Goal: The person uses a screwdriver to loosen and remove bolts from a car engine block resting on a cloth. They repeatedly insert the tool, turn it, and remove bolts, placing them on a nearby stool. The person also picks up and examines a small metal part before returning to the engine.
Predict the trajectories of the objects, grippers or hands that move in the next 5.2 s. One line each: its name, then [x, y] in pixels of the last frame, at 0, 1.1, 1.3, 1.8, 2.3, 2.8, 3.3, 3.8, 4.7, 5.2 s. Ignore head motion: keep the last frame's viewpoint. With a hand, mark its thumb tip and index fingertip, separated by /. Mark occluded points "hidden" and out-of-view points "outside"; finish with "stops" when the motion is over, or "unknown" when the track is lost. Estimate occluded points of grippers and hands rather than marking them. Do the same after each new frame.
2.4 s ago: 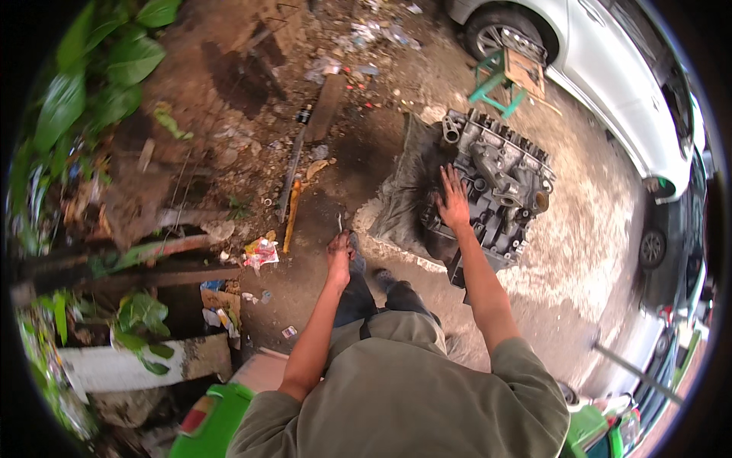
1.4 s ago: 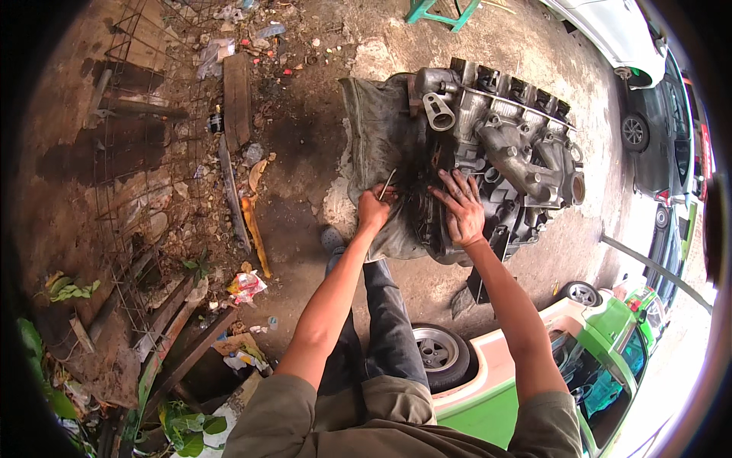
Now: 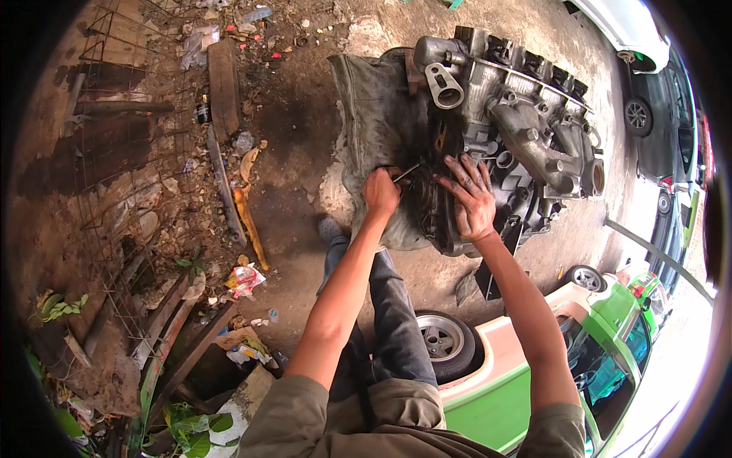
small metal wrench: [403, 175] [398, 173] [397, 171] [387, 175] [394, 184] [403, 173] [402, 201] [382, 199] [388, 155] [406, 170]
left hand: [395, 183]/[400, 173] [399, 179]/[396, 173] [400, 179]/[399, 174] [387, 182]/[387, 184] [391, 188]/[395, 188] [403, 164]/[404, 171] [405, 224]/[403, 192] [382, 212]/[377, 194] [396, 152]/[393, 159] [409, 174]/[406, 164]

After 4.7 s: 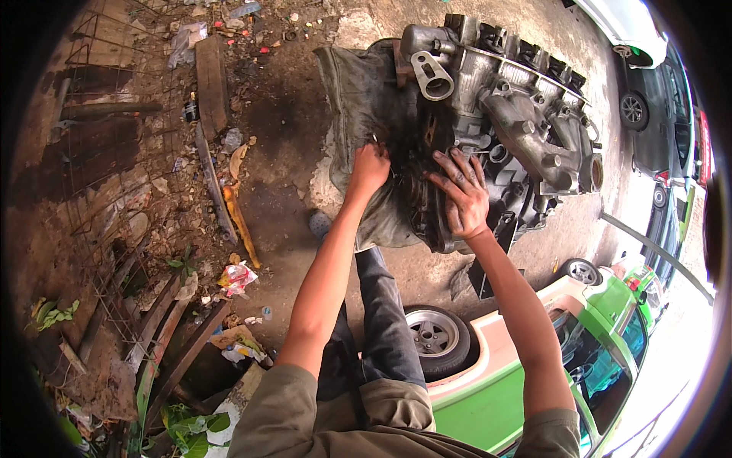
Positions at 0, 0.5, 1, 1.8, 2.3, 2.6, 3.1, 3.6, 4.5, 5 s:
small metal wrench: [377, 150] [396, 165] [374, 201] [386, 142] [393, 162] [390, 204] [379, 162] [391, 163] [387, 150] [397, 168]
left hand: [385, 146]/[382, 154] [399, 169]/[396, 159] [371, 205]/[369, 194] [390, 145]/[386, 147] [398, 173]/[391, 163] [391, 214]/[391, 204] [377, 150]/[371, 154] [392, 133]/[385, 138] [386, 143]/[384, 144] [397, 170]/[391, 162]

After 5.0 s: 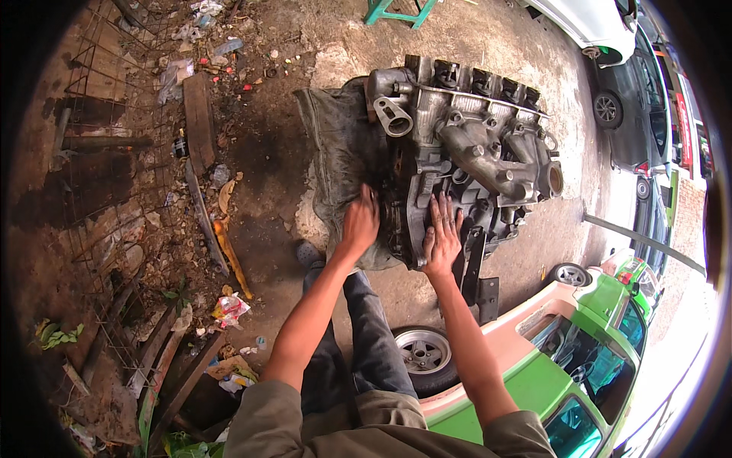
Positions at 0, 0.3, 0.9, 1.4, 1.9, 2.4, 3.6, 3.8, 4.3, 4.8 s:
small metal wrench: [374, 197] [365, 227] [366, 193] [370, 194] [373, 198] [368, 225] [369, 196] [367, 197] [363, 201] [359, 205]
left hand: [374, 198]/[368, 191] [363, 226]/[362, 220] [363, 174]/[356, 178] [369, 175]/[362, 179] [371, 197]/[367, 190] [366, 227]/[364, 221] [364, 171]/[359, 177] [359, 173]/[355, 178] [376, 209]/[370, 201] [353, 196]/[351, 194]

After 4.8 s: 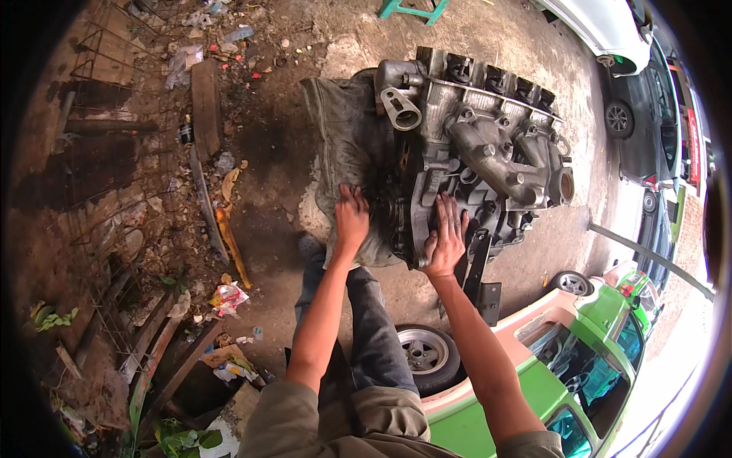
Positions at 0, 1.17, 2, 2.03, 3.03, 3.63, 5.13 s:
small metal wrench: [363, 199] [372, 180] [348, 186] [349, 184] [371, 177] [371, 175] [370, 187]
left hand: [357, 190]/[355, 188] [372, 173]/[372, 175] [345, 172]/[345, 181] [347, 170]/[346, 180] [371, 168]/[371, 170] [371, 166]/[370, 172] [364, 166]/[365, 170]

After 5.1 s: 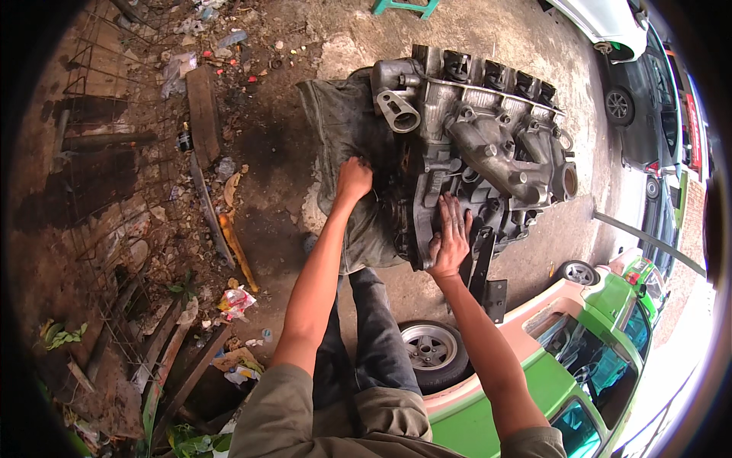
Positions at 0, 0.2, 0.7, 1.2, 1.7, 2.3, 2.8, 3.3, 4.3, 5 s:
small metal wrench: [372, 188] [372, 190] [366, 191] [360, 191] [376, 190] [371, 194] [366, 197] [372, 182] [371, 189] [380, 229]
left hand: [365, 167]/[366, 170] [364, 167]/[365, 169] [381, 201]/[380, 196] [355, 185]/[359, 187] [370, 163]/[367, 168] [380, 211]/[380, 208] [362, 186]/[364, 190] [367, 167]/[367, 174] [372, 176]/[375, 191] [378, 227]/[380, 219]

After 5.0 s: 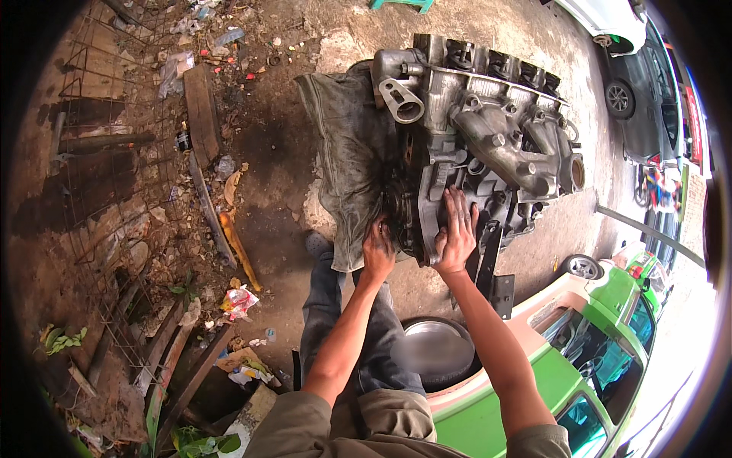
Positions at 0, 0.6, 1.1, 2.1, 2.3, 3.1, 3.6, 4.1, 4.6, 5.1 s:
small metal wrench: [383, 224] [369, 177] [365, 194] [377, 219] [379, 219] [382, 228] [364, 209] [372, 188] stops
left hand: [382, 222]/[383, 215] [367, 167]/[370, 174] [360, 188]/[364, 189] [376, 215]/[379, 209] [377, 216]/[380, 210] [381, 231]/[381, 218] [357, 204]/[363, 204] [363, 164]/[360, 172] [369, 164]/[370, 169] [377, 182]/[378, 186]

